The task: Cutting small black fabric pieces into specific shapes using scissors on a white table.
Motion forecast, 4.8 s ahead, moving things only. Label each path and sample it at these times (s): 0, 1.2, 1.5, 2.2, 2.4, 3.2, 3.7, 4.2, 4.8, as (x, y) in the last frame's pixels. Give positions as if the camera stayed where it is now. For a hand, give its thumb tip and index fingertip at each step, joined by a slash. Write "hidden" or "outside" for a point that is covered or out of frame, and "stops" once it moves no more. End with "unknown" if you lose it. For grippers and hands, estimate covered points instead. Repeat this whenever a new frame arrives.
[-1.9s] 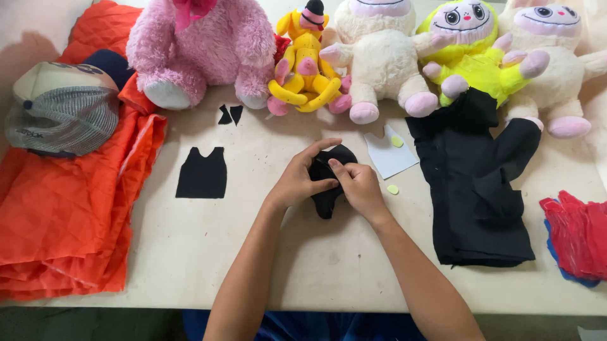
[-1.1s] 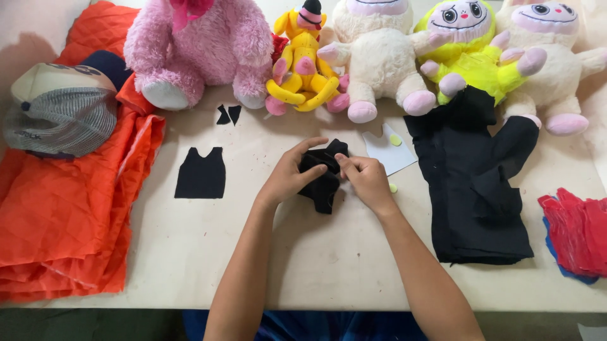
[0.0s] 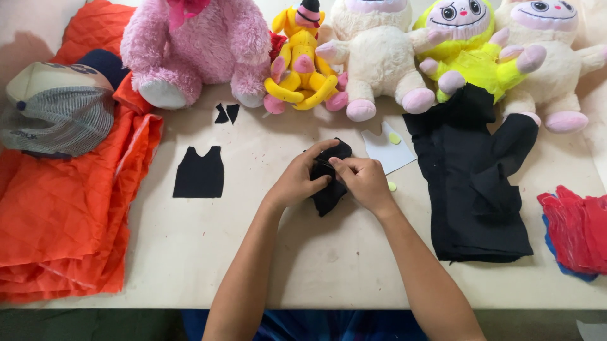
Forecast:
thread snips with red and green handles: (332, 167) (351, 156) (351, 163) (358, 161) (355, 162) (358, 157) (363, 156) (370, 146) (357, 154)
black fabric piece with chalk outline: (328, 177) (327, 176) (329, 170) (331, 177) (331, 178) (336, 182) (337, 181) (334, 167) (335, 162)
left hand: (328, 178)/(338, 139) (326, 171)/(330, 129) (327, 164)/(320, 119) (326, 172)/(324, 182) (331, 188)/(329, 189) (334, 172)/(334, 166) (339, 171)/(346, 164) (308, 144)/(324, 139) (331, 156)/(332, 122)
right hand: (336, 158)/(340, 182) (357, 143)/(343, 164) (331, 172)/(340, 171) (343, 168)/(346, 169) (348, 164)/(344, 173) (345, 168)/(345, 164) (350, 163)/(349, 160) (356, 149)/(355, 147) (350, 151)/(346, 149)

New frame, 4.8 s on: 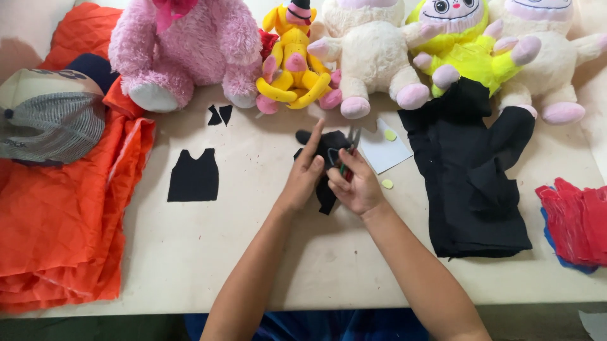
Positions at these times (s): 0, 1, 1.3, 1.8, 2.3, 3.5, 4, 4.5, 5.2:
thread snips with red and green handles: (350, 152) (322, 162) (320, 161) (320, 164) (320, 165) (321, 162) (322, 163) (322, 163) (323, 168)
black fabric piece with chalk outline: (327, 161) (299, 156) (295, 153) (296, 151) (296, 151) (295, 151) (300, 152) (298, 150) (294, 148)
left hand: (323, 154)/(323, 120) (297, 150)/(280, 131) (302, 151)/(274, 125) (311, 156)/(278, 124) (312, 157)/(279, 123) (313, 157)/(279, 124) (317, 160)/(285, 125) (315, 159)/(282, 126) (308, 155)/(276, 122)
right hand: (343, 149)/(339, 147) (328, 156)/(312, 165) (325, 155)/(314, 172) stops

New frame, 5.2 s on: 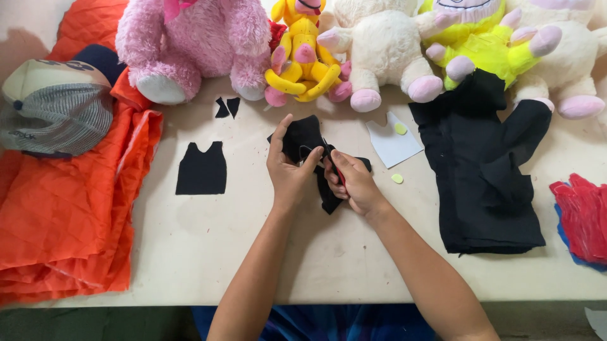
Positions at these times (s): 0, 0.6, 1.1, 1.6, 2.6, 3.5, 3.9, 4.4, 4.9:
thread snips with red and green handles: (334, 162) (333, 160) (334, 163) (334, 164) (334, 163) (361, 148) (363, 139) (366, 146) (367, 146)
black fabric piece with chalk outline: (304, 141) (304, 141) (307, 141) (307, 141) (304, 141) (315, 151) (334, 169) (327, 165) (326, 167)
left hand: (319, 148)/(286, 115) (320, 149)/(287, 115) (323, 151)/(290, 117) (322, 150)/(290, 115) (318, 149)/(286, 116) (325, 154)/(294, 112) (333, 164)/(327, 127) (320, 150)/(314, 127) (326, 154)/(320, 143)
right hand: (333, 148)/(327, 167) (334, 148)/(329, 166) (333, 147)/(327, 166) (333, 147)/(327, 166) (333, 148)/(328, 167) (348, 142)/(337, 147) (335, 147)/(338, 141) (338, 163)/(342, 148) (345, 153)/(341, 147)

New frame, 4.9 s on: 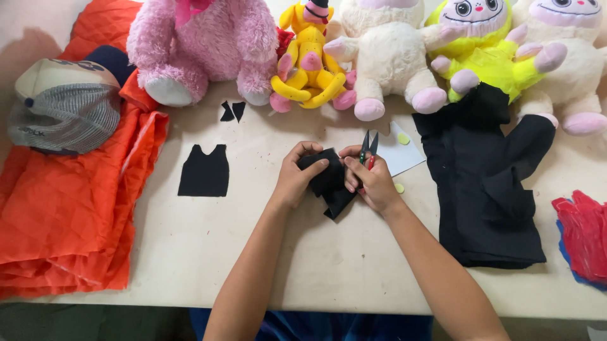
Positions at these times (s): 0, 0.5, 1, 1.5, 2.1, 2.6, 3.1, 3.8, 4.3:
thread snips with red and green handles: (367, 154) (362, 152) (346, 163) (341, 163) (340, 164) (354, 142) (267, 109) (274, 105) (344, 76)
black fabric piece with chalk outline: (326, 174) (330, 173) (330, 176) (331, 176) (331, 175) (334, 203) (362, 251) (360, 260) (368, 246)
left hand: (327, 161)/(321, 150) (328, 156)/(331, 150) (329, 154)/(335, 152) (326, 154)/(332, 153) (327, 154)/(329, 153) (358, 184)/(364, 186) (389, 236)/(402, 209) (398, 262)/(410, 223) (399, 272)/(389, 263)
right hand: (346, 161)/(342, 155) (357, 151)/(345, 150) (350, 152)/(336, 167) (345, 154)/(336, 155) (343, 158)/(337, 160) (356, 111)/(338, 132) (261, 117)/(268, 106) (279, 112)/(284, 101) (331, 73)/(330, 81)

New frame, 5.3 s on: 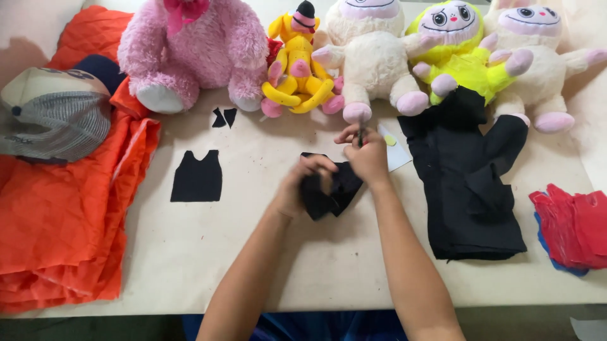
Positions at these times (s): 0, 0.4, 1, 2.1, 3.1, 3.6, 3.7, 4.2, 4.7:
thread snips with red and green handles: (360, 138) (330, 151) (329, 149) (329, 149) (330, 147) (348, 130) (336, 135) (326, 135) (318, 137)
black fabric piece with chalk outline: (316, 194) (286, 156) (290, 153) (307, 151) (301, 150) (304, 148) (303, 145) (297, 145) (292, 141)
left hand: (303, 157)/(334, 163) (269, 138)/(278, 132) (282, 142)/(281, 132) (303, 130)/(303, 148) (306, 146)/(300, 138) (300, 130)/(303, 145) (291, 130)/(298, 147) (312, 143)/(305, 131) (307, 129)/(291, 119)
right hand: (347, 151)/(339, 138) (328, 150)/(335, 122) (320, 150)/(328, 119) (315, 150)/(314, 129) (331, 151)/(330, 136) (347, 133)/(345, 127) (335, 139)/(333, 129) (332, 130)/(325, 151) (323, 138)/(315, 131)

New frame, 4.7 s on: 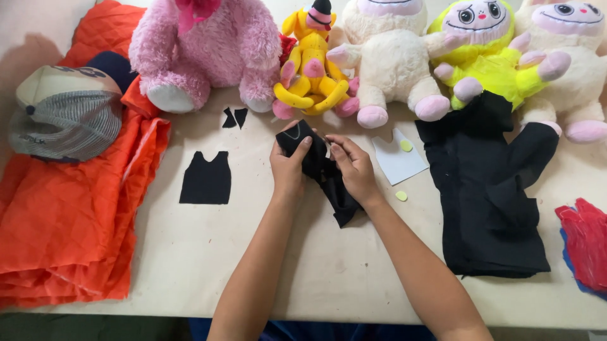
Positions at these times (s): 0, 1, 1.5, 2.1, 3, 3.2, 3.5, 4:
right hand: (335, 143)/(327, 135) (332, 145)/(325, 138) (331, 146)/(323, 141) (332, 145)/(325, 146) stops

